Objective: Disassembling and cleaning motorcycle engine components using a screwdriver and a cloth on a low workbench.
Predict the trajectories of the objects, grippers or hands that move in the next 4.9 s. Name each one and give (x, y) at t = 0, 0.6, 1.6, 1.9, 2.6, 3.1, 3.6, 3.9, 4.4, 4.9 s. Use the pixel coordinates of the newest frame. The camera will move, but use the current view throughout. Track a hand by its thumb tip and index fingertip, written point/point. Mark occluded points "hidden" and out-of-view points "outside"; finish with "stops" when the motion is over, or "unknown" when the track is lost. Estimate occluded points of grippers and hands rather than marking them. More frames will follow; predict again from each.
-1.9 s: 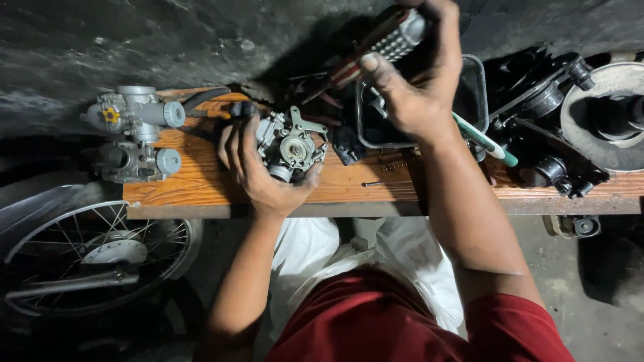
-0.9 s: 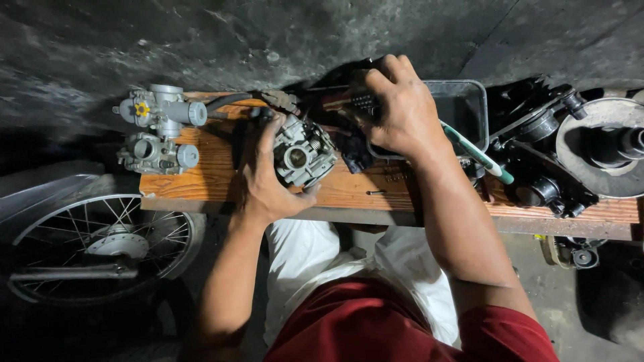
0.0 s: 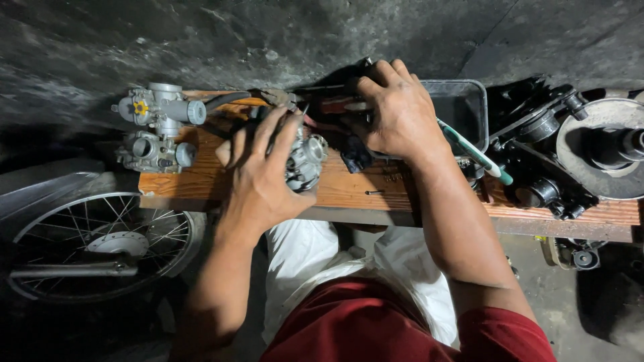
red-handled screwdriver with star pattern: (340, 106) (336, 110) (322, 114) (321, 117) (333, 118) stops
small silver metal housing: hidden hidden hidden hidden hidden hidden hidden hidden (434, 122) (426, 95)
left hand: (318, 183)/(300, 113) (309, 194)/(254, 131) (303, 209)/(263, 185) (306, 204)/(269, 161) (322, 201)/(284, 172) (310, 197)/(299, 178) (338, 188)/(336, 165) (338, 184)/(335, 161) (370, 151)/(363, 128) (422, 110)/(425, 73)
right hand: (361, 120)/(363, 94) (365, 123)/(362, 93) (359, 116)/(359, 76) (356, 113)/(363, 80) (369, 87)/(376, 65) (457, 87)/(455, 65) (410, 142)/(407, 120) (404, 140)/(408, 119) (421, 138)/(435, 114) (441, 123)/(460, 105)

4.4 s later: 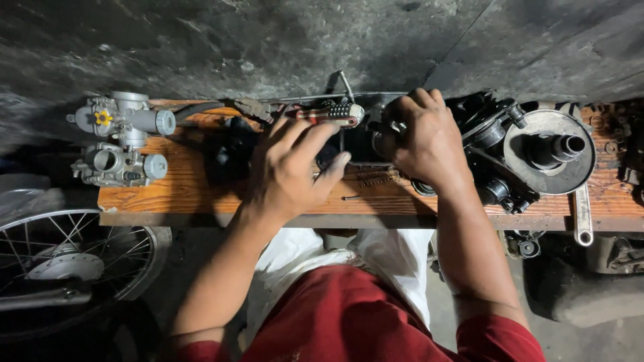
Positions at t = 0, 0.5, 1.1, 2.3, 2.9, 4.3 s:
small silver metal housing: (394, 128) (388, 101) (384, 108) (386, 101) (383, 99) (401, 110)
green and white toothbrush: hidden hidden (430, 142) (424, 138) (414, 139) (379, 127)
left hand: (345, 150)/(338, 130) (385, 115)/(386, 83) (387, 127)/(392, 97) (370, 113)/(399, 84) (370, 110)/(396, 78) (321, 117)/(307, 90)
right hand: (385, 142)/(396, 121) (401, 127)/(417, 110) (402, 132)/(414, 114) (430, 152)/(444, 135) (405, 148)/(420, 135) (394, 127)/(409, 88)

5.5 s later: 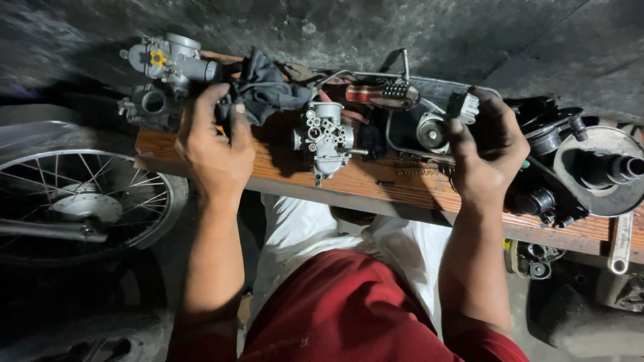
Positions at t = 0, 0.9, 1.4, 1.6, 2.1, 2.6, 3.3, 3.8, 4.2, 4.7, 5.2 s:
small silver metal housing: (464, 108) (480, 117) hidden hidden hidden hidden (430, 113) (427, 116) (468, 100) (431, 120) (406, 90)
dark grey cloth: (264, 88) (217, 75) (463, 91) (468, 90) (442, 111) (456, 103) (424, 92) (409, 106) (403, 132) (401, 191) (405, 157)
left hand: (236, 105)/(228, 88) (188, 89)/(171, 74) (438, 130)/(438, 106) (447, 131)/(437, 105) (453, 135)/(455, 83) (448, 105)/(450, 80) (415, 117)/(421, 109) (412, 116)/(372, 131) (396, 105)/(379, 140) (410, 137)/(431, 90) (399, 112)/(401, 67)
right hand: (455, 121)/(477, 94) (492, 136)/(490, 96) (457, 139)/(458, 116) (458, 132)/(464, 117) (447, 135)/(443, 125) (457, 121)/(445, 138) (416, 124)/(438, 99) (412, 117)/(442, 95) (449, 111)/(518, 84) (423, 144)/(487, 79) (422, 165)/(440, 100)

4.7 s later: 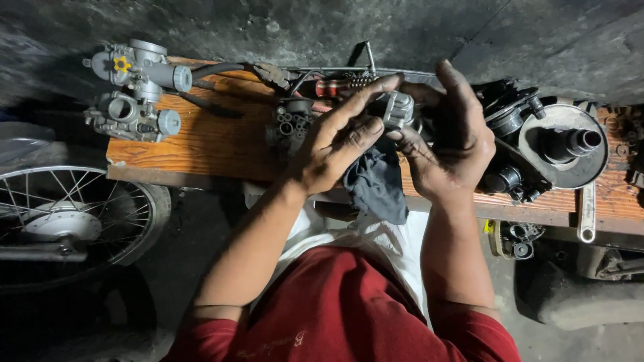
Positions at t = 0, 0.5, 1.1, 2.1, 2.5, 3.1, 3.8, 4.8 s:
small silver metal housing: (396, 110) (370, 83) (347, 72) (364, 106) (371, 117) (362, 115) (369, 118) (355, 138)
dark grey cloth: (376, 181) (380, 146) (377, 133) (372, 124) (380, 135) (378, 127) (403, 126) (397, 119)
left hand: (378, 127)/(393, 81) (365, 104)/(363, 61) (346, 98)/(336, 52) (361, 118)/(377, 78) (370, 129)/(382, 90) (371, 137)/(373, 90) (364, 132)/(371, 97) (365, 148)/(366, 115)
right hand: (392, 133)/(444, 66) (390, 153)/(403, 90) (407, 145)/(412, 140) (375, 118)/(397, 94) (402, 109)/(401, 104) (378, 115)/(391, 94) (428, 96)/(425, 92) (364, 128)/(389, 93)

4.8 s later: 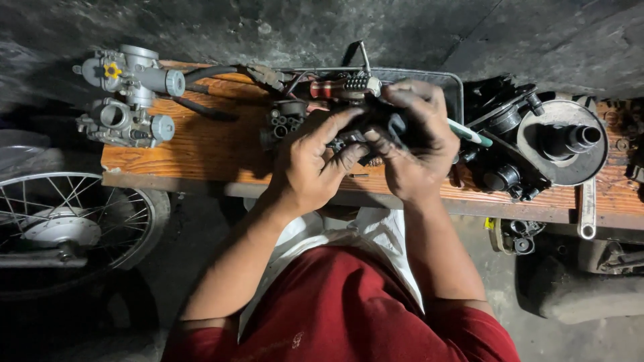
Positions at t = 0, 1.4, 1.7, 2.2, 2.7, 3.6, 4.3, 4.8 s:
small silver metal housing: (350, 140) (261, 99) (257, 102) (298, 118) (326, 140) (341, 160) (367, 175) (366, 191)
dark grey cloth: (390, 123) (290, 53) (267, 55) (278, 88) stops
left hand: (360, 149)/(361, 116) (273, 127)/(246, 87) (273, 128)/(240, 84) (313, 144)/(286, 94) (338, 167)/(315, 116) (349, 186)/(335, 135) (373, 200)/(359, 151) (368, 205)/(368, 181)
right hand: (359, 130)/(384, 94) (303, 41)/(298, 16) (296, 47)/(288, 21) (387, 117)/(401, 99) (361, 177)/(378, 154) (393, 153)/(395, 153) (410, 160)/(410, 157) (415, 170)/(416, 167)

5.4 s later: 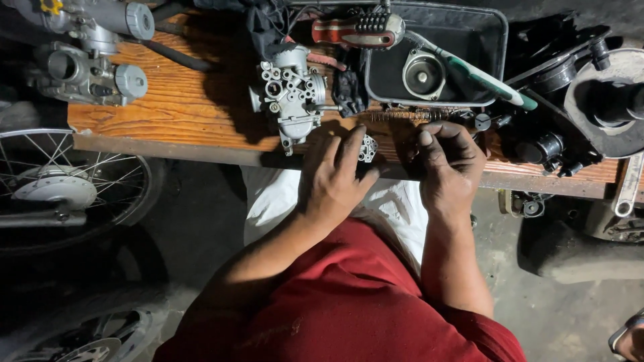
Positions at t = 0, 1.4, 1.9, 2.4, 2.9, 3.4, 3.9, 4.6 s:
small black rubber gasket: (414, 151) (372, 163) (370, 164) (371, 163) (372, 157) (369, 157) (370, 149) (370, 151)
left hand: (374, 168)/(365, 135) (362, 171)/(361, 171) (359, 170)/(358, 169) (366, 175)/(363, 178) (370, 176)/(368, 159) (360, 174)/(372, 154) (356, 170)/(375, 157) (356, 168)/(373, 156)
right hand: (426, 136)/(429, 132) (410, 158)/(418, 150) (387, 172)/(397, 163) (381, 173)/(384, 175) (391, 162)/(396, 160) (382, 162)/(387, 152) (379, 161)/(384, 148) (389, 167)/(384, 157)

